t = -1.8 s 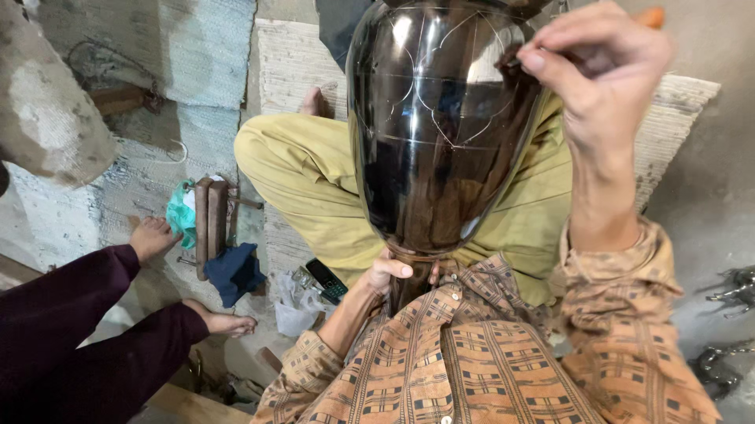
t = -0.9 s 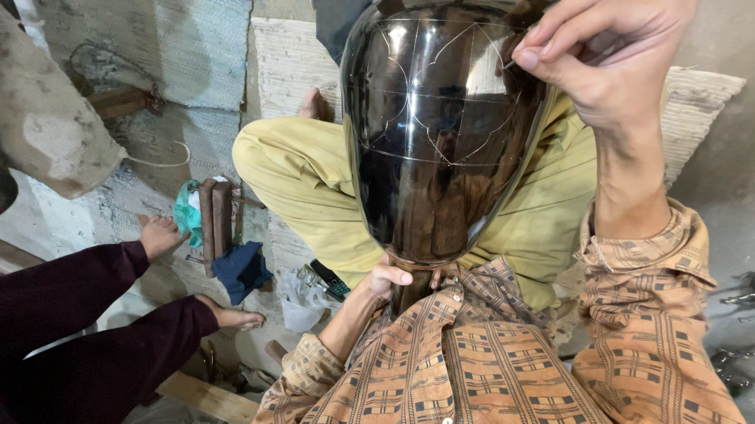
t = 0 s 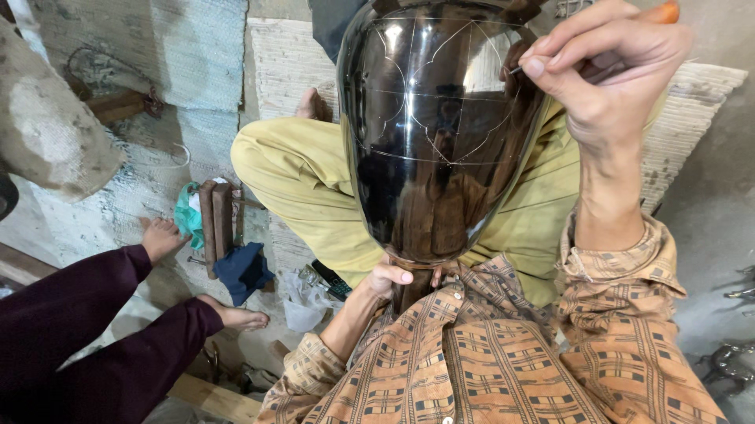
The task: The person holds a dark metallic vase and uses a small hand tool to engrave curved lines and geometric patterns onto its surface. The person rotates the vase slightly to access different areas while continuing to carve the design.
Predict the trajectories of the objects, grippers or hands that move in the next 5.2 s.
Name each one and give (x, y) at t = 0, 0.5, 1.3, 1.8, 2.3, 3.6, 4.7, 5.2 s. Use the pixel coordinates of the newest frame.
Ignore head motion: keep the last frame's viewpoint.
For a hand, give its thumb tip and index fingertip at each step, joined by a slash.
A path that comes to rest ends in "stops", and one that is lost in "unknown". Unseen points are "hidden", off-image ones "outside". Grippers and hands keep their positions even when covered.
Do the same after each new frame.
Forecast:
dark metallic vase: (436, 132) (435, 130) (436, 130) (437, 128) (437, 129) (439, 128) (452, 123) (451, 128)
orange-handled engraving tool: (596, 40) (597, 58) (585, 102) (574, 123) (566, 132) (554, 144) (585, 142) (485, 126)
left hand: (408, 279)/(439, 256) (407, 278)/(439, 255) (408, 278)/(439, 257) (409, 275)/(440, 255) (410, 276)/(440, 257) (410, 276)/(440, 256) (418, 275)/(456, 252) (443, 281)/(438, 232)
right hand: (532, 54)/(558, 65) (535, 65)/(558, 74) (535, 92)/(551, 106) (528, 107)/(541, 121) (521, 116)/(533, 133) (511, 130)/(523, 145) (528, 138)/(543, 142) (433, 127)/(433, 140)

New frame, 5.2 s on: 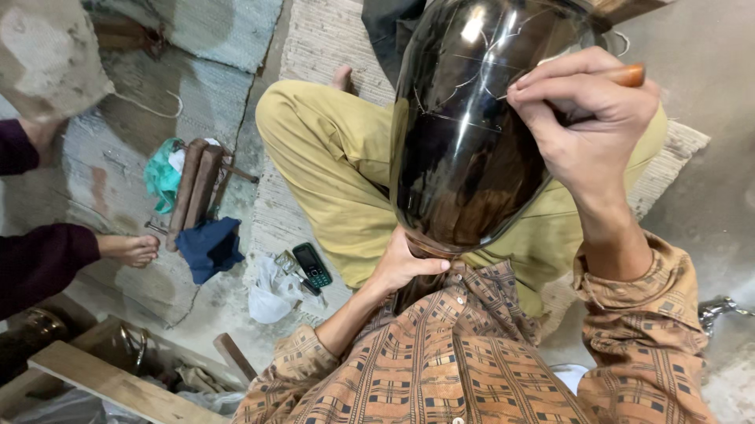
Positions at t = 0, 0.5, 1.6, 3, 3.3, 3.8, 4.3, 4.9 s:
dark metallic vase: (481, 120) (486, 123) (484, 128) (480, 138) (476, 138) (478, 141) (487, 137) (479, 133)
orange-handled engraving tool: (573, 86) (579, 93) (576, 91) (579, 103) (579, 107) (592, 115) (613, 143) (611, 151)
right hand: (515, 84)/(518, 92) (524, 94)/(523, 104) (519, 99)/(519, 110) (524, 113)/(524, 118) (529, 118)/(528, 122) (548, 120)/(545, 128) (574, 123)/(582, 136) (571, 127)/(583, 134)

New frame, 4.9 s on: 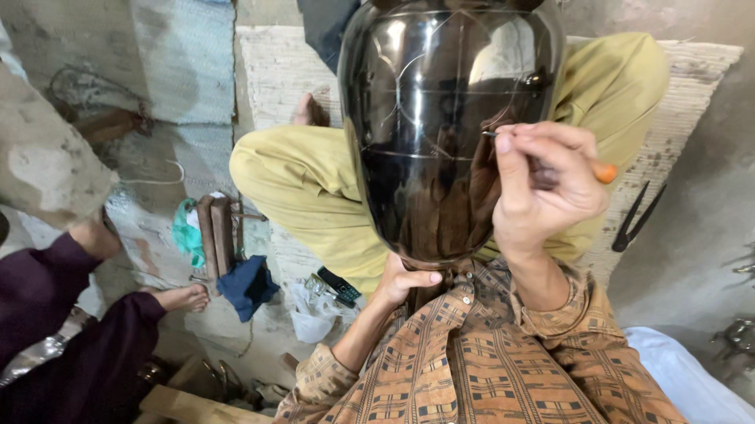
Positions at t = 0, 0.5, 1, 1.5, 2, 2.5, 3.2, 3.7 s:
orange-handled engraving tool: (552, 154) (570, 138) (549, 147) (548, 154) (545, 155) (545, 158) (535, 171) (527, 176)
left hand: (435, 279)/(435, 233) (429, 278)/(430, 236) (430, 280)/(431, 234) (431, 281)/(431, 241) stops
right hand: (504, 136)/(517, 142) (523, 128)/(536, 137) (498, 130)/(512, 136) (496, 136)/(508, 145) (496, 136)/(507, 148) (497, 139)/(508, 147) (486, 149)/(498, 160) (476, 153)/(487, 165)

